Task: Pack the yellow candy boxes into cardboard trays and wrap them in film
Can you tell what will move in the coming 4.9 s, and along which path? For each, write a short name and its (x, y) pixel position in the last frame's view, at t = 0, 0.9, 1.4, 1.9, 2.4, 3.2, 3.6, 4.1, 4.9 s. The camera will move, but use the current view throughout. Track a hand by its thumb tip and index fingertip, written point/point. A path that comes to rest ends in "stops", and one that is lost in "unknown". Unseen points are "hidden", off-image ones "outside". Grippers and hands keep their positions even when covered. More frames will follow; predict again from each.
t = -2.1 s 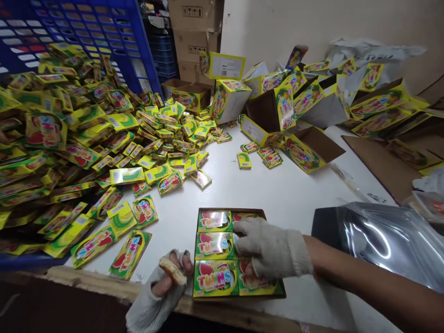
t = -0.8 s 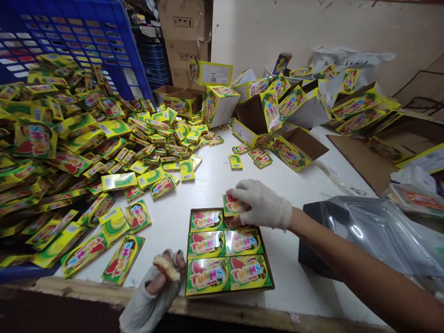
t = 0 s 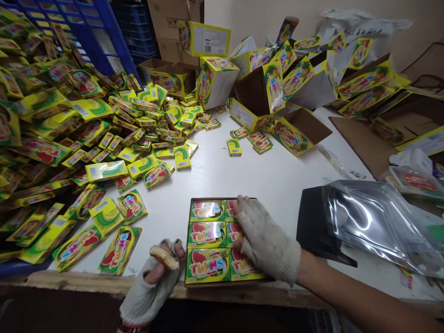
piece of bread: (164, 257) (162, 263) (165, 258) (163, 256) (156, 266) (160, 262) (157, 256) stops
yellow candy box: (237, 209) (234, 221) stops
yellow candy box: (157, 175) (161, 180) (211, 217) (199, 266) (199, 281) stops
yellow candy box: (132, 205) (132, 205) (132, 205) (132, 205) (132, 205) (203, 237) (199, 244) stops
yellow candy box: (234, 147) (234, 147) (234, 147) (234, 147) (234, 147) (234, 147) (234, 147) (225, 165) (198, 220)
left hand: (162, 262)/(166, 260) (156, 272)/(164, 258) (161, 267)/(166, 254) (159, 266)/(164, 250) (150, 279)/(161, 262) (155, 272)/(164, 259) (154, 264)/(161, 260) (157, 265)/(162, 257) (156, 261)/(163, 251)
right hand: (232, 236)/(230, 205) (161, 187)/(159, 166) (228, 220)/(200, 212) (201, 298)/(191, 253) (147, 216)/(122, 221) (206, 250)/(202, 220) (204, 201)/(199, 185) unknown

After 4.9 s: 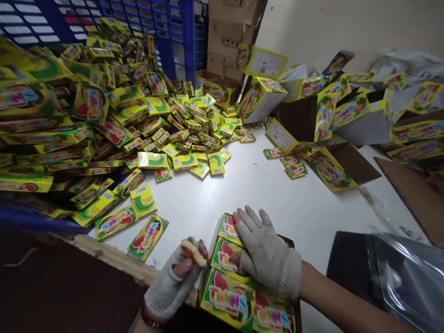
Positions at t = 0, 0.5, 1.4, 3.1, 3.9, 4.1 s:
piece of bread: (194, 253) (195, 251) (194, 248) (190, 238) stops
cardboard display tray: (250, 277) (250, 277) (255, 271) (248, 250) stops
yellow candy box: (232, 228) (238, 221) stops
yellow candy box: (216, 164) (220, 162) (275, 270) (270, 244) (331, 212) (331, 212)
yellow candy box: (296, 170) (296, 170) (296, 170) (296, 170) (285, 155) (281, 165)
left hand: (192, 256)/(196, 248) (191, 258)/(196, 247) (195, 256)/(194, 245) (190, 243)/(187, 233) unknown
right hand: (230, 246)/(231, 212) (211, 175)/(212, 157) (287, 304)/(285, 300) (285, 251)/(268, 235) (274, 161)/(278, 156) (277, 175)/(277, 169)

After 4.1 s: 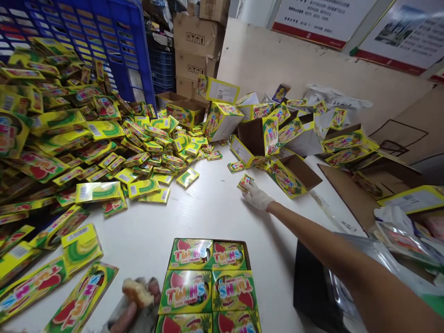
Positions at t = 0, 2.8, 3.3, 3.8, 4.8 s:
yellow candy box: (245, 183) (286, 210) (286, 210) (286, 210) (299, 227)

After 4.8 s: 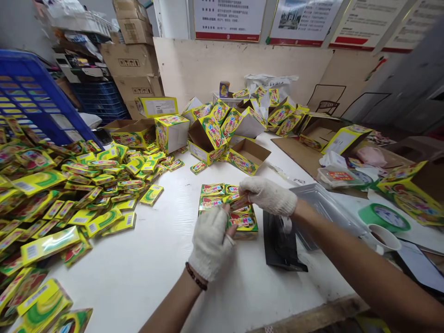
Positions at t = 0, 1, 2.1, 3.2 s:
yellow candy box: (239, 201) (234, 193) (239, 183) (232, 196)
left hand: (234, 223)/(231, 209) (247, 222)/(246, 211) (247, 218)/(239, 199) (225, 204)/(223, 194)
right hand: (245, 197)/(240, 198) (236, 194)/(235, 197) (239, 183)/(241, 181) (230, 196)/(232, 185)

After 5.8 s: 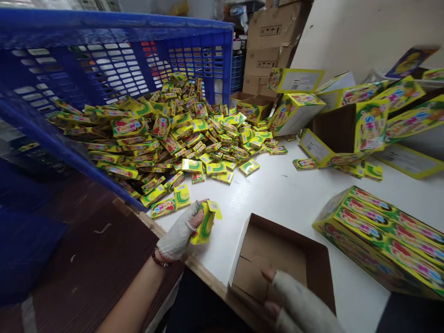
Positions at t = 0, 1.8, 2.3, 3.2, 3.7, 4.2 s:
cardboard display tray: (284, 268) (293, 279) stops
blue plastic crate: (132, 97) (132, 97) (116, 105) (146, 113) (201, 100) (201, 100)
yellow candy box: (203, 223) hidden hidden (243, 280) (251, 281) (251, 281)
yellow candy box: hidden hidden hidden hidden (289, 194) (297, 203)
left hand: (205, 212)/(209, 203) (224, 187)/(226, 177) (156, 23)/(140, 22) (215, 46)/outside (251, 182)/(245, 175) (245, 183)/(234, 177)

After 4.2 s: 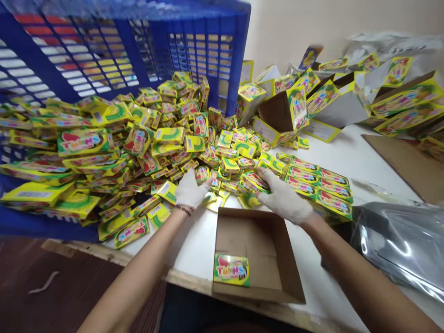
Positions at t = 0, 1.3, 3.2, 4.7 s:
yellow candy box: (202, 175) (236, 250) (240, 251) (242, 243)
yellow candy box: (255, 183) (231, 225) (245, 227) (245, 227)
left hand: (209, 178)/(197, 175) (264, 287)/(236, 267) (244, 288)/(236, 284) (205, 205)/(215, 206)
right hand: (257, 190)/(255, 170) (242, 225)/(239, 219) (265, 283)/(260, 276) (282, 258)/(275, 254)

